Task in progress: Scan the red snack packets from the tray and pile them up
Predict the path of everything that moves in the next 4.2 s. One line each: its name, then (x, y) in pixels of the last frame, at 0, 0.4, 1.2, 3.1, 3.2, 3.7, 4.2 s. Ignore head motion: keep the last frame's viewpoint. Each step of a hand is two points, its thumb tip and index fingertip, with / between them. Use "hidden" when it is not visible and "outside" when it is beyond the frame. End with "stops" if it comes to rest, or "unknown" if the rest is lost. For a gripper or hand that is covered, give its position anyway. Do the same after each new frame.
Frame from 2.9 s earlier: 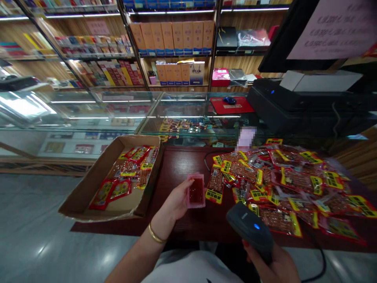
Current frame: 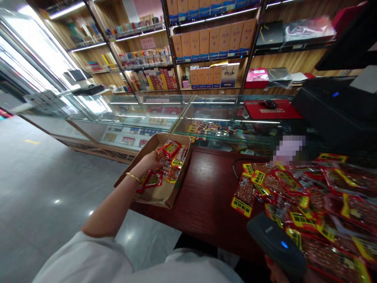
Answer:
black handheld barcode scanner: hidden (273, 242) (273, 248) hidden hidden (270, 251) (273, 245)
long yellow-labelled snack packet: (160, 156) (200, 168) (233, 188) (260, 169) stops
slim clear snack packet: hidden hidden (171, 163) (188, 155) (195, 159) (227, 185) (236, 190)
left hand: (162, 166)/(160, 159) (198, 178)/(200, 173) (232, 196)/(241, 191) (189, 163)/(191, 161) (196, 166)/(200, 164) (228, 184)/(233, 183) (237, 187)/(243, 188)

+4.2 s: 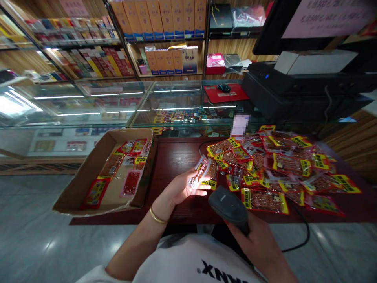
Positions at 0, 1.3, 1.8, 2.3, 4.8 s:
long yellow-labelled snack packet: (110, 167) (110, 167) (107, 170) (146, 159) (214, 149)
red snack packet with yellow print: (96, 193) (96, 193) (96, 193) hidden (125, 156)
left hand: (199, 170)/(206, 170) (162, 158)/(168, 150) (119, 163)/(110, 168) (141, 165)/(149, 156) (134, 162)/(136, 156)

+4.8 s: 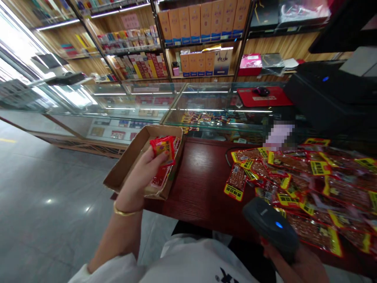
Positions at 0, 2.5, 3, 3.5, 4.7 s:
black handheld barcode scanner: hidden hidden hidden (262, 220) (288, 230)
red snack packet with yellow print: (164, 149) (307, 158) stops
red snack packet with yellow print: hidden (159, 142) (153, 152) (183, 162) (257, 175)
left hand: (170, 155)/(171, 150) (167, 142)/(163, 139) (157, 154)/(157, 148) (179, 163)/(182, 157) (255, 168)/(254, 160)

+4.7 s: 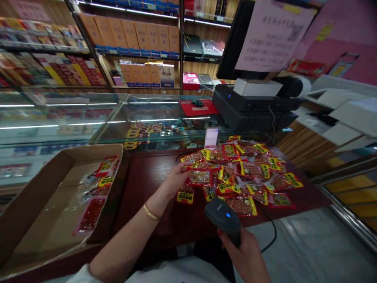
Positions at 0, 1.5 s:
black handheld barcode scanner: (223, 218) (212, 213)
right hand: (221, 230)/(218, 231) (210, 231)/(214, 235)

